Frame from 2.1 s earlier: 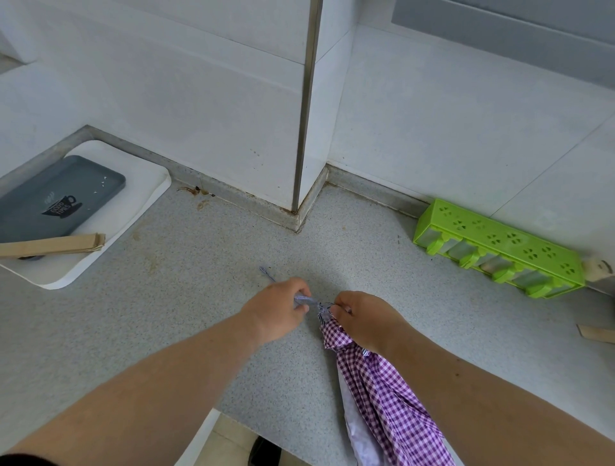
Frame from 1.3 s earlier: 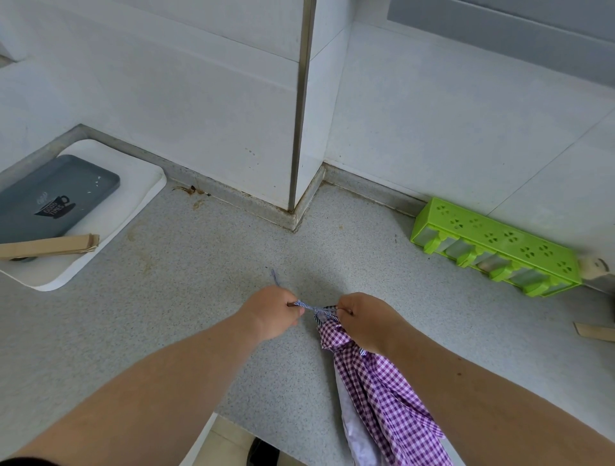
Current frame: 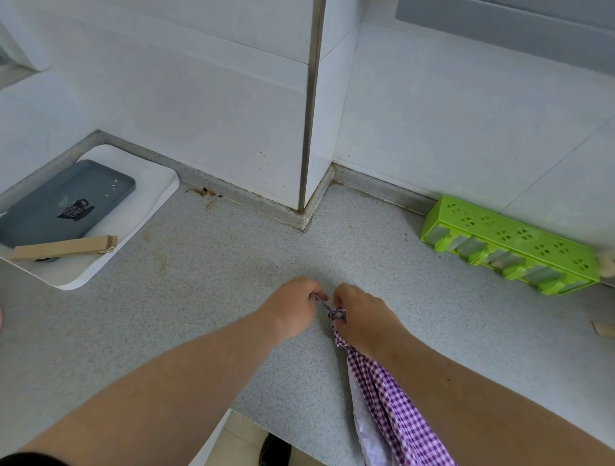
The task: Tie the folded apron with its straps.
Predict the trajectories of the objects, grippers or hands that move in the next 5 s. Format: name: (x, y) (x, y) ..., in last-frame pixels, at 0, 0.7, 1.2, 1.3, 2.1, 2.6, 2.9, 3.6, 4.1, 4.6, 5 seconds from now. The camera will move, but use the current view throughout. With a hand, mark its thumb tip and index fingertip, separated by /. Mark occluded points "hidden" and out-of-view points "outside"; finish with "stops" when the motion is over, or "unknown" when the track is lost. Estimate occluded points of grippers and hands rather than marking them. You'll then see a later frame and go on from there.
purple gingham apron: (386, 408) (395, 404) (395, 398) (395, 398) (392, 400) stops
left hand: (310, 291)/(326, 297) (322, 289)/(342, 292) (320, 287)/(339, 285) (323, 285)/(341, 282) (329, 300)/(335, 305) (316, 300)/(326, 299) (318, 301)/(326, 299) (322, 295)/(319, 295) (328, 287)/(321, 293) (331, 290)/(328, 301) (324, 280)/(323, 289)
right hand: (338, 313)/(334, 305) (344, 312)/(361, 313) (360, 293)/(363, 298) (356, 285)/(361, 289) (333, 298)/(321, 293) (325, 295)/(322, 293) (329, 297)/(324, 295) (328, 302)/(328, 287) (333, 290)/(331, 295) (333, 298)/(338, 293) (334, 301)/(334, 301)

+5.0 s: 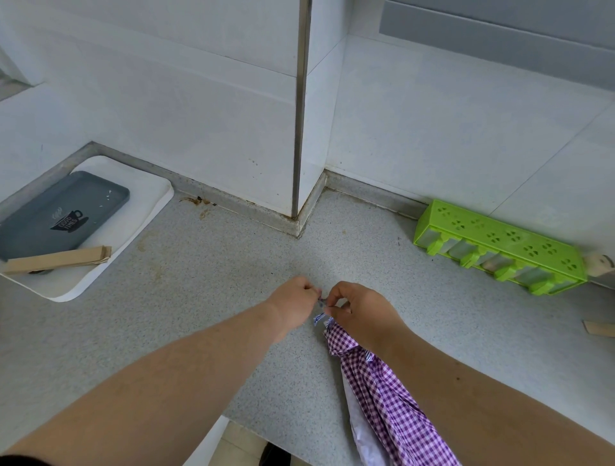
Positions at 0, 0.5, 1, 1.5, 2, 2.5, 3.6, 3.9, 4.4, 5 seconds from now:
purple gingham apron: (385, 408) (386, 410) (387, 412) (384, 414) (388, 420) (414, 403) (367, 354) (368, 354) (386, 296) (296, 180)
left hand: (318, 286)/(317, 295) (312, 278)/(307, 286) (312, 274)/(308, 282) (324, 304)/(311, 327) (332, 309)/(324, 317) (385, 295)/(381, 306) (410, 288)/(407, 290) (399, 274)/(404, 268) (382, 160)/(404, 156) outside
right hand: (328, 307)/(328, 306) (334, 324)/(336, 323) (335, 324)/(338, 323) (348, 327)/(337, 317) (355, 331)/(342, 324) (386, 299)/(374, 299) (408, 298)/(401, 305) (420, 286)/(407, 289) (421, 160)/(407, 172) outside

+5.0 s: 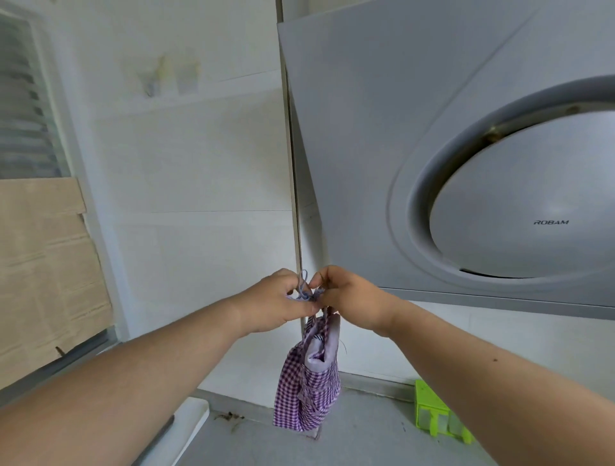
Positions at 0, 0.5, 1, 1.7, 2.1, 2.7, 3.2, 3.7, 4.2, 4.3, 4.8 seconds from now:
purple gingham apron: (308, 380) (296, 353) (204, 277) (153, 183) (152, 172) (152, 180) (143, 177) (165, 177) (165, 180) (163, 180) (158, 177)
left hand: (320, 307)/(311, 302) (285, 251)/(281, 259) (205, 179)/(207, 185) (142, 94)/(143, 101) unknown
right hand: (321, 301)/(313, 292) (292, 242)/(285, 237) (217, 188)/(210, 186) (154, 96)/(155, 99) (152, 82)/(160, 84) (157, 92)/(156, 96) (158, 110)/(163, 119) (136, 138)/(147, 142) (151, 157)/(158, 160) (151, 158)/(161, 163) (155, 181)/(174, 186)

